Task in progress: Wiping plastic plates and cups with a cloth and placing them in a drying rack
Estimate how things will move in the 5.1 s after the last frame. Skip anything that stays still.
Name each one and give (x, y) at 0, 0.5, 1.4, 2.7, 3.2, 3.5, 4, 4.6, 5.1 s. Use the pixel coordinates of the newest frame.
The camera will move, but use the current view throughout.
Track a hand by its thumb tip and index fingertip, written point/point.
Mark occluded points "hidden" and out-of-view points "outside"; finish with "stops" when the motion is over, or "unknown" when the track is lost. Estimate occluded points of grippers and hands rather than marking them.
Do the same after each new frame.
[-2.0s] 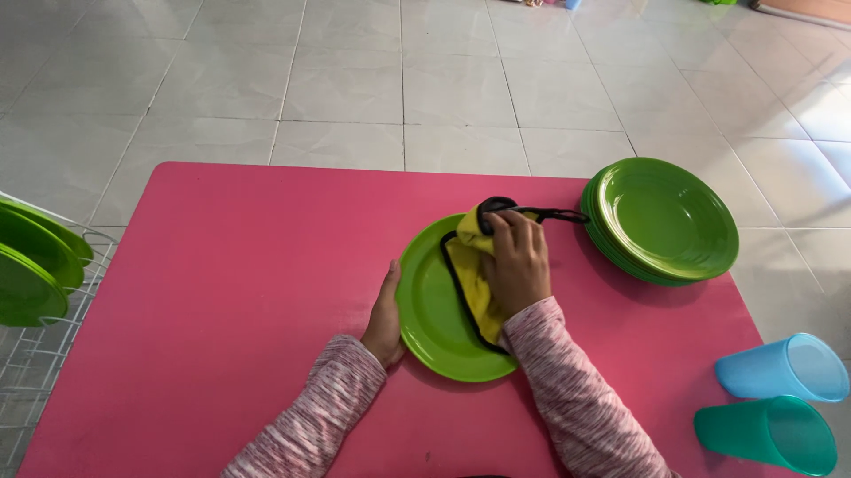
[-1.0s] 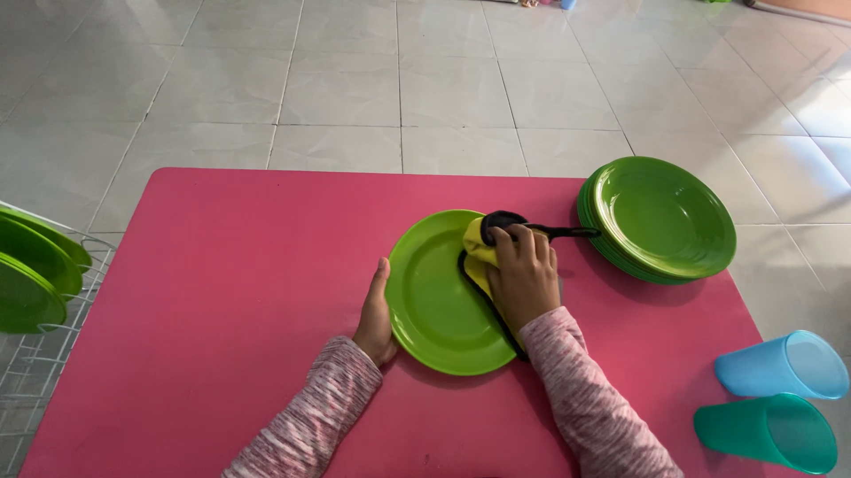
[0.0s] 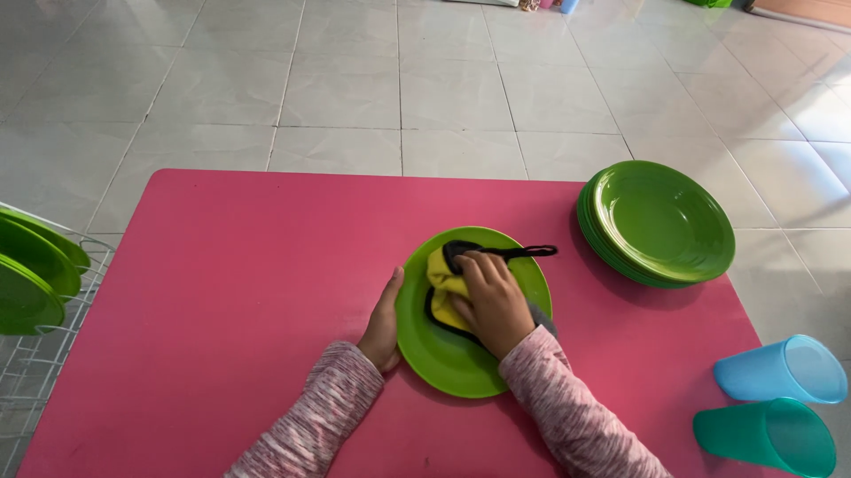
green plastic plate: (472, 312) (428, 267) (422, 259) (455, 286) (445, 283) (442, 276) (450, 283) (447, 268) (426, 267)
yellow cloth with black trim: (459, 289) (470, 323) (472, 299) (448, 365) (472, 289) (452, 359) (450, 277) (418, 345) (473, 301)
left hand: (403, 263)/(441, 265) (350, 255)/(388, 247) (342, 255)/(375, 241) (380, 254)/(422, 256) (368, 254)/(409, 253) (361, 256)/(383, 252) (373, 251)/(412, 247) (365, 252)/(415, 253) (343, 258)/(379, 248)
right hand: (449, 297)/(455, 262) (456, 328)/(462, 289) (463, 304)/(462, 268) (432, 363)/(424, 328) (470, 291)/(470, 255) (443, 352)/(441, 323) (447, 271)/(447, 240) (410, 333)/(397, 297) (476, 303)/(466, 267)

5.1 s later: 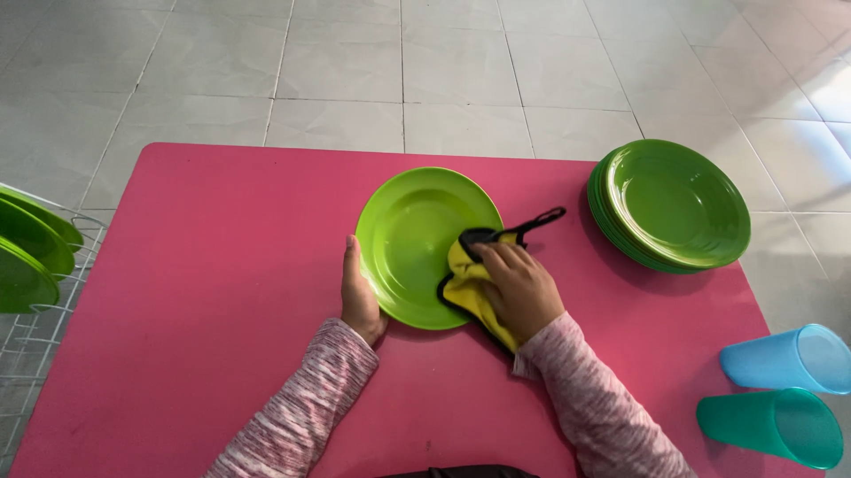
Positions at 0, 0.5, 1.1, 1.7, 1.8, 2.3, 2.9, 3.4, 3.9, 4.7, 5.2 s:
green plastic plate: (431, 248) (464, 263) (473, 287) (421, 243) (444, 264) (442, 249) (463, 280) (407, 229) (472, 283) (433, 241) (462, 266)
yellow cloth with black trim: (479, 284) (420, 305) (457, 263) (484, 266) (488, 254) (430, 306) (464, 269) (471, 269) (448, 291) (482, 270) (537, 252)
left hand: (345, 238)/(382, 229) (383, 242)/(425, 240) (399, 243)/(441, 241) (339, 228)/(377, 216) (361, 234)/(399, 229) (362, 232)/(407, 231) (386, 234)/(429, 235) (323, 228)/(359, 212) (393, 239)/(430, 238) (338, 224)/(366, 207) (383, 238)/(413, 231)
right hand: (482, 286)/(472, 249) (413, 301)/(400, 266) (452, 262)/(459, 225) (479, 271)/(466, 230) (482, 257)/(477, 213) (407, 316)/(393, 272) (441, 276)/(429, 237) (452, 277)/(446, 238) (419, 296)/(407, 254) (475, 278)/(486, 240) (537, 202)/(538, 201)

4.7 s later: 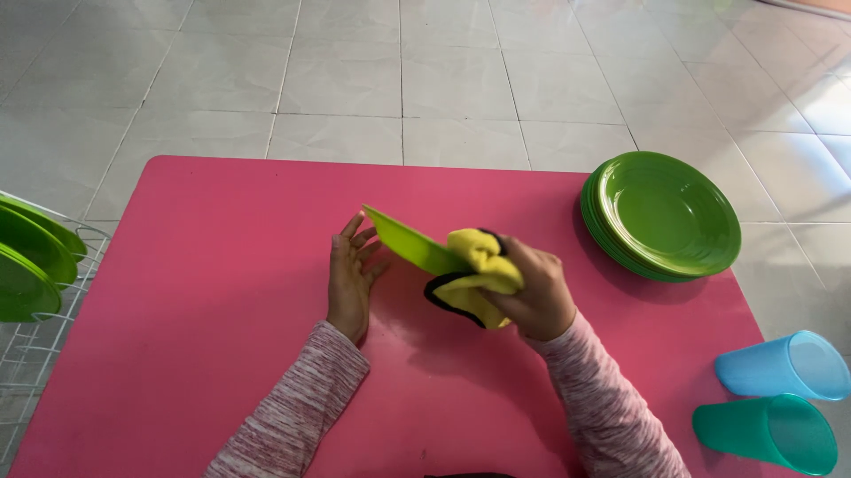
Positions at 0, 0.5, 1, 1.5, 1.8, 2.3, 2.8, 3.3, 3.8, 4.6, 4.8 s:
green plastic plate: (428, 248) (457, 273) (454, 297) (451, 269) (447, 271) (455, 295) (460, 281) (447, 291) (448, 295) (450, 297) (454, 303)
yellow cloth with black trim: (476, 276) (530, 259) (461, 256) (433, 350) (503, 339) (493, 256) (426, 313) (519, 295) (477, 268) (488, 251) (457, 266)
left hand: (336, 232)/(364, 216) (380, 245)/(410, 239) (387, 252)/(421, 249) (373, 250)/(414, 254) (367, 252)/(403, 248) (381, 257)/(412, 255) (386, 256)/(414, 261) (375, 256)/(406, 256) (379, 254)/(413, 254) (381, 256)/(414, 255) (387, 256)/(421, 253)
right hand: (469, 284)/(479, 247) (529, 211)/(531, 210) (438, 260)/(460, 219) (413, 367)/(388, 353) (476, 365)/(475, 331) (470, 245)/(489, 212) (381, 328)/(375, 290) (500, 324)/(508, 282) (442, 282)/(453, 234) (471, 245)/(487, 219) (420, 265)/(436, 223)

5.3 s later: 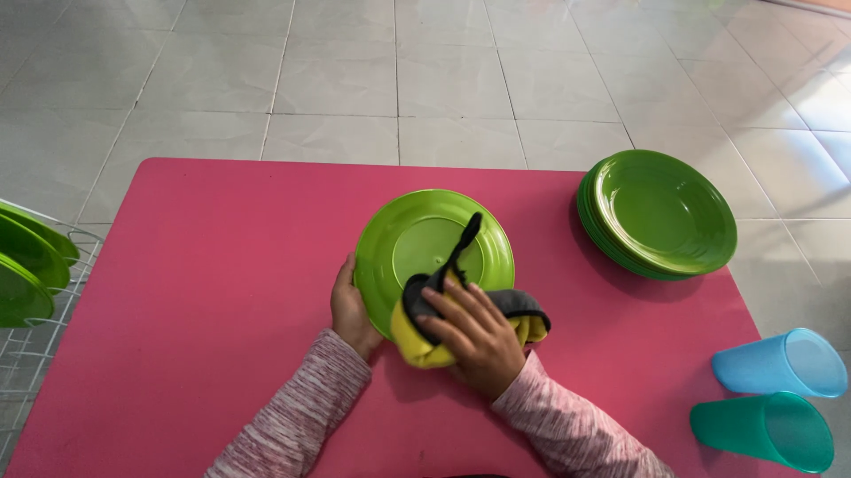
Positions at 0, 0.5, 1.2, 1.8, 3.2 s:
green plastic plate: (435, 266) (343, 295) outside outside (15, 335)
yellow cloth with black trim: (452, 320) (499, 283) (505, 284) (504, 281) (497, 288)
left hand: (355, 252)/(394, 248) (253, 289)/(272, 281) outside outside (450, 305)/(435, 261)
right hand: (435, 338)/(422, 317) (476, 287)/(485, 249) (486, 290)/(497, 248) (487, 289)/(496, 250) (497, 273)/(493, 251)

